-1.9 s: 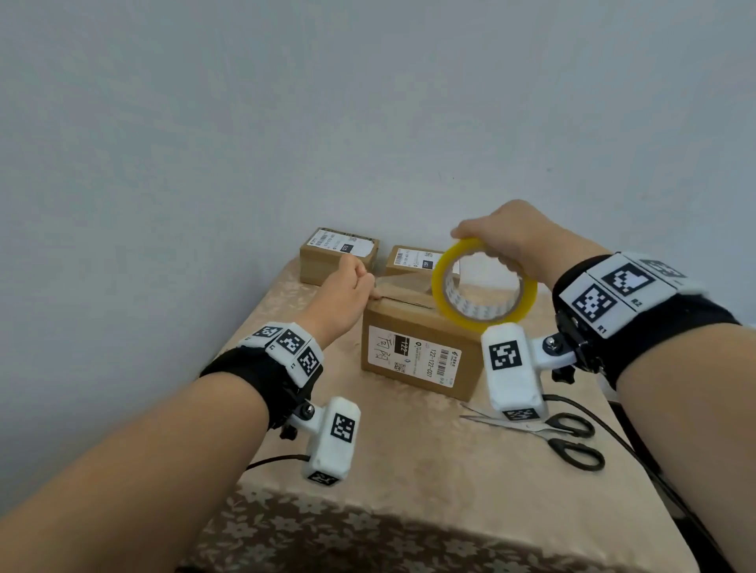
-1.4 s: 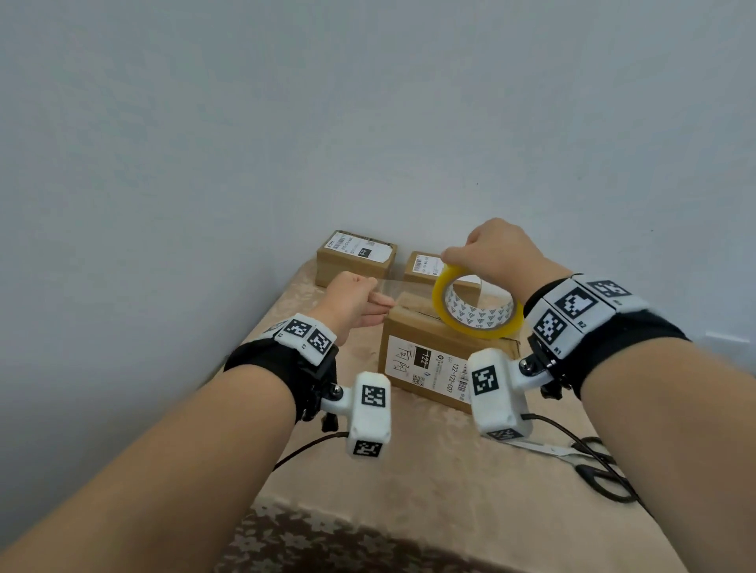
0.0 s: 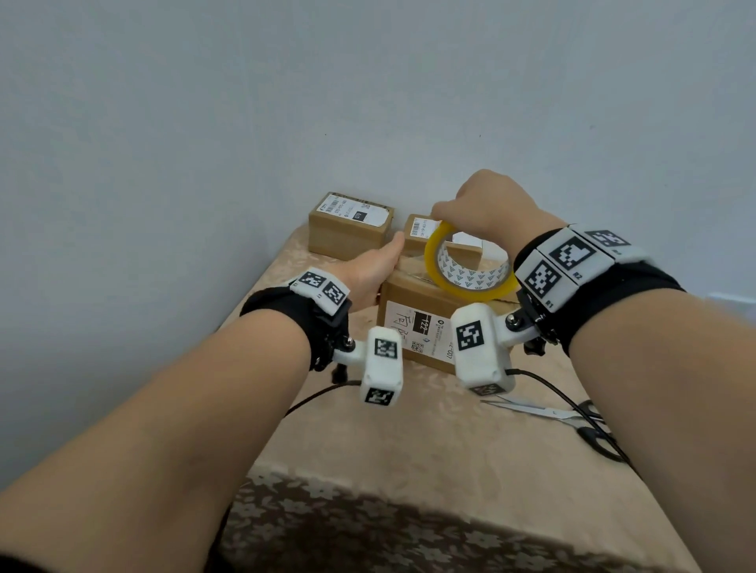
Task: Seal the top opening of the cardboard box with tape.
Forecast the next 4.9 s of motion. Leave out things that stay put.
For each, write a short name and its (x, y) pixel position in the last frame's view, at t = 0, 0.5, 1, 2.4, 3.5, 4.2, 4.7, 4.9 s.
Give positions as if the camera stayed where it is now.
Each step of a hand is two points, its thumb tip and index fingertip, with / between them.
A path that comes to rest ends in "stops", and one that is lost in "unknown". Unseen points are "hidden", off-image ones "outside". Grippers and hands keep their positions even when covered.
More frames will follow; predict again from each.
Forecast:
yellow tape roll: (470, 260) (485, 251) (519, 275) (512, 276) (563, 354) (552, 373) (549, 373) (546, 370)
cardboard box with 122 label: (430, 319) (430, 319) (430, 319) (422, 346) stops
left hand: (408, 233)/(421, 269) (415, 257)/(413, 264) (438, 269)/(428, 246) (441, 348)/(406, 272) (438, 354)/(412, 270) (489, 374)/(480, 291) (500, 380)/(488, 306) (441, 358)/(440, 305)
right hand: (438, 209)/(465, 220) (457, 202)/(492, 212) (483, 219)/(500, 233) (477, 222)/(521, 242) (512, 308)/(556, 314) (516, 323)/(552, 344) (513, 322)/(551, 346) (513, 323)/(545, 342)

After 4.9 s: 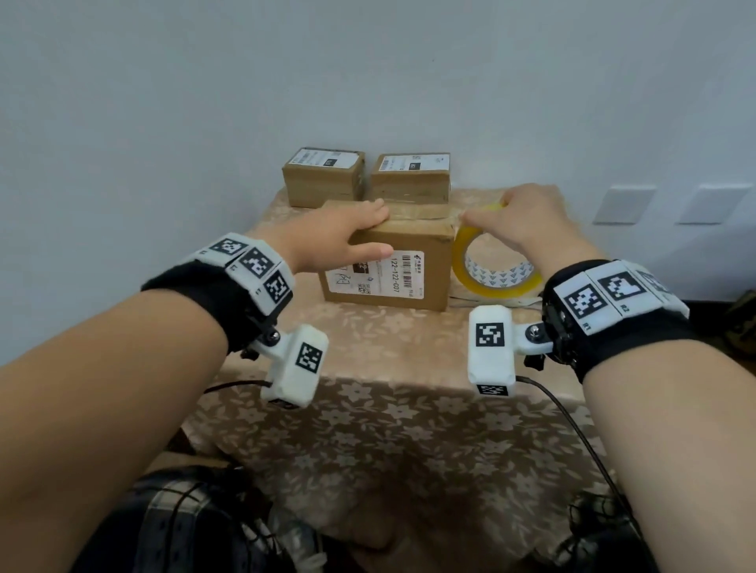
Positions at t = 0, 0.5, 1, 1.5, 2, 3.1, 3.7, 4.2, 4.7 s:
yellow tape roll: (497, 253) (499, 253) (449, 98) (378, 123) (444, 132) (494, 166) (505, 203) (489, 209) (455, 96)
cardboard box with 122 label: (387, 256) (396, 260) (406, 222) (396, 236) (397, 236) (401, 239) (401, 240) (390, 240) (412, 216)
left hand: (392, 250)/(393, 210) (461, 267)/(446, 204) (419, 173)/(384, 141) (387, 190)/(370, 155) (391, 193)/(357, 151) (405, 204)/(367, 176) (416, 209)/(386, 145) (416, 208)/(370, 183) (433, 160)/(399, 121)
right hand: (461, 214)/(494, 227) (464, 200)/(490, 201) (414, 4)/(454, 26) (332, 68)/(373, 72) (386, 82)/(422, 89) (452, 135)/(485, 133) (445, 167)/(487, 169) (439, 161)/(473, 169) (423, 16)/(447, 30)

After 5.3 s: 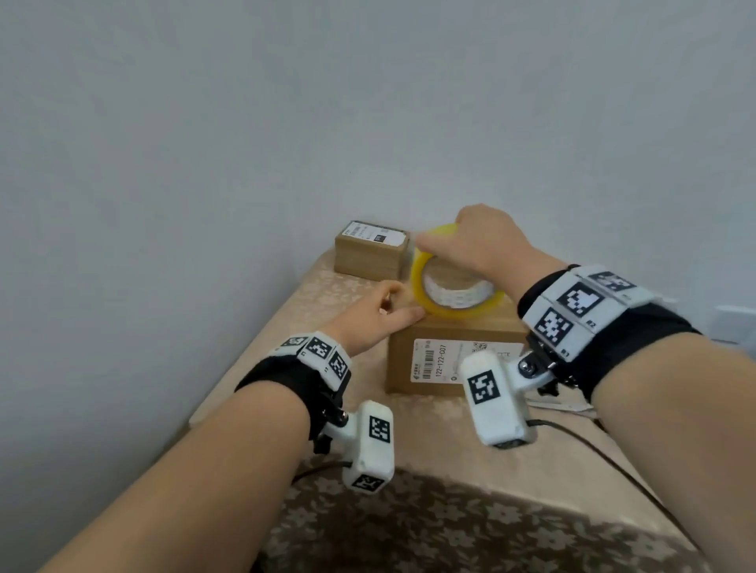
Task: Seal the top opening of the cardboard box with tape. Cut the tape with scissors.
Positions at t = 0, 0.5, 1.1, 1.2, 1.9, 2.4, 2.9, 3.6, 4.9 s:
yellow tape roll: (458, 272) (504, 278) (538, 278) (563, 289) (579, 302) (541, 307) (545, 365) (516, 397) (466, 390)
cardboard box with 122 label: (455, 348) (464, 350) (458, 345) (464, 348) (470, 348) (432, 338) (430, 337) (433, 343) (517, 322)
left hand: (423, 306)/(411, 285) (458, 325)/(420, 279) (454, 335)/(423, 299) (457, 336)/(428, 297) (509, 345)/(482, 286) (478, 345)/(448, 270) (470, 350)/(448, 277) (480, 328)/(466, 317) (489, 335)/(455, 319)
right hand: (422, 238)/(461, 247) (465, 228)/(482, 231) (491, 246)/(525, 252) (512, 259)/(547, 264) (537, 267)/(556, 274) (497, 257)/(542, 265) (503, 303)/(532, 337) (502, 335)/(510, 351) (483, 315)/(476, 292)

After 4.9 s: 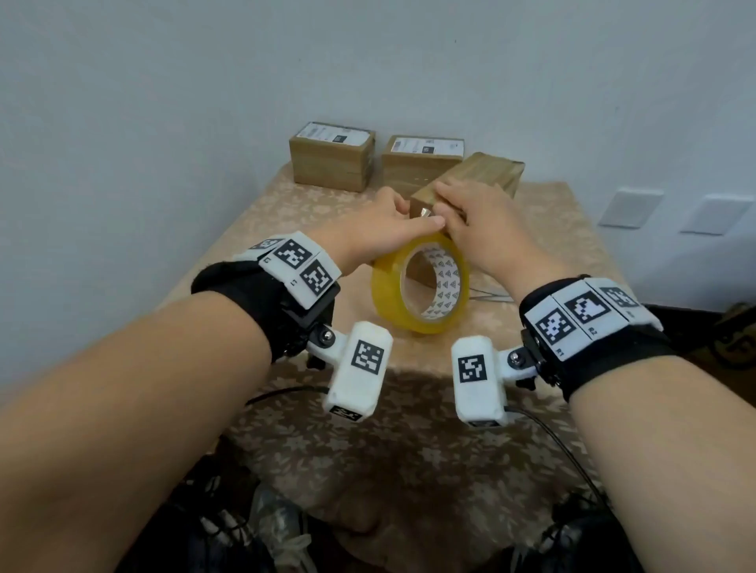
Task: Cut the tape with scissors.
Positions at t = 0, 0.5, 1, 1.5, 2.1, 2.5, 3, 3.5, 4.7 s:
yellow tape roll: (421, 284) (386, 268) (383, 262) (408, 261) (401, 265) (403, 263) (395, 267) (399, 263) (385, 256)
cardboard box with 122 label: (475, 207) (486, 224) (483, 224) (494, 219) (494, 219) (489, 223) (478, 219) (511, 212) (511, 212)
black-handled scissors: (494, 295) (494, 295) (494, 295) (547, 300) (562, 268) (469, 163) (460, 167) (521, 259) (472, 236)
left hand: (442, 222)/(410, 211) (410, 241)/(417, 193) (410, 239)/(412, 206) (430, 239)/(428, 205) (420, 212)/(429, 212) (430, 207)/(420, 220) (416, 208)/(416, 216) (422, 202)/(414, 216) (413, 196)/(405, 207)
right hand: (438, 201)/(433, 179) (424, 200)/(437, 175) (432, 194)/(429, 178) (569, 309)/(581, 309) (580, 298)/(585, 291) (476, 195)/(490, 216) (469, 200)/(480, 221) (521, 262)/(534, 308) (461, 231)/(482, 284)

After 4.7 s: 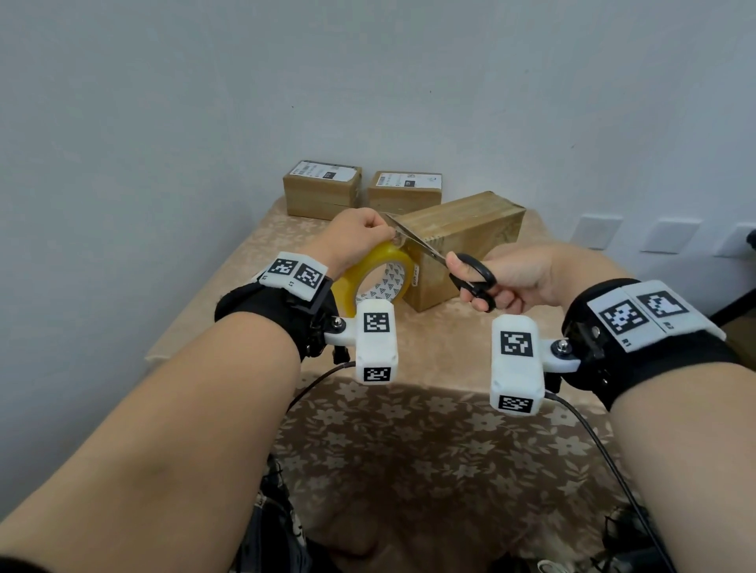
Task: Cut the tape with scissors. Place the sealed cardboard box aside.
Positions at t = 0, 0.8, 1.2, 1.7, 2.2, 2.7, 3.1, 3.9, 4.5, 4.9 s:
yellow tape roll: (374, 280) (371, 283) (360, 293) (370, 294) (386, 302) (393, 300) (392, 299) (362, 269) (331, 285) (331, 285)
cardboard box with 122 label: (458, 246) (458, 246) (458, 246) (458, 246) (458, 246) (458, 246) (458, 246) (466, 233) (450, 231) (479, 232)
black-handled scissors: (446, 261) (451, 273) (455, 292) (451, 314) stops
left hand: (397, 227)/(390, 237) (395, 238)/(383, 242) (384, 243)/(376, 249) (388, 245)/(390, 249) (416, 262)/(412, 258) (422, 259)/(416, 261) (418, 253)/(417, 258) (382, 253)/(359, 245) (392, 241)/(383, 235) (442, 267)/(456, 241)
right hand: (437, 258)/(459, 302) (436, 272)/(471, 309) (434, 299)/(476, 322) (465, 310)/(486, 307) (413, 258)/(420, 269) (428, 258)/(433, 244) (427, 266)/(426, 257) (446, 222)/(451, 222) (461, 245)/(438, 214) (452, 232)/(498, 225)

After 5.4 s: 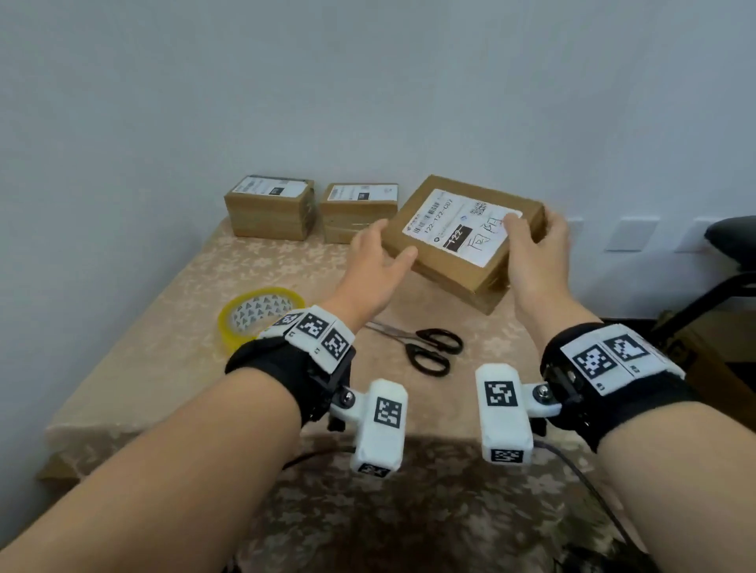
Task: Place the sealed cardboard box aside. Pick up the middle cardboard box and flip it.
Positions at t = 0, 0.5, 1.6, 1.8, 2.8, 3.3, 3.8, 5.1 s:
cardboard box with 122 label: (464, 240) (462, 209) stops
cardboard box with 15H label: (358, 210) (358, 210) (366, 210) (364, 210) (379, 223) (368, 279) (388, 291) (379, 300)
left hand: (413, 245)/(385, 217) (434, 195)/(416, 197) (354, 182)/(347, 183) (339, 190)/(324, 192) (344, 203)/(329, 209) (331, 266)/(309, 253) (374, 334)/(330, 265) (345, 278)/(354, 273)
right hand: (506, 209)/(524, 204) (506, 166)/(501, 194) (424, 184)/(431, 172) (385, 192)/(394, 187) (418, 209)/(423, 211) (387, 296)/(407, 280) (412, 274)/(408, 280) (422, 284)/(434, 317)

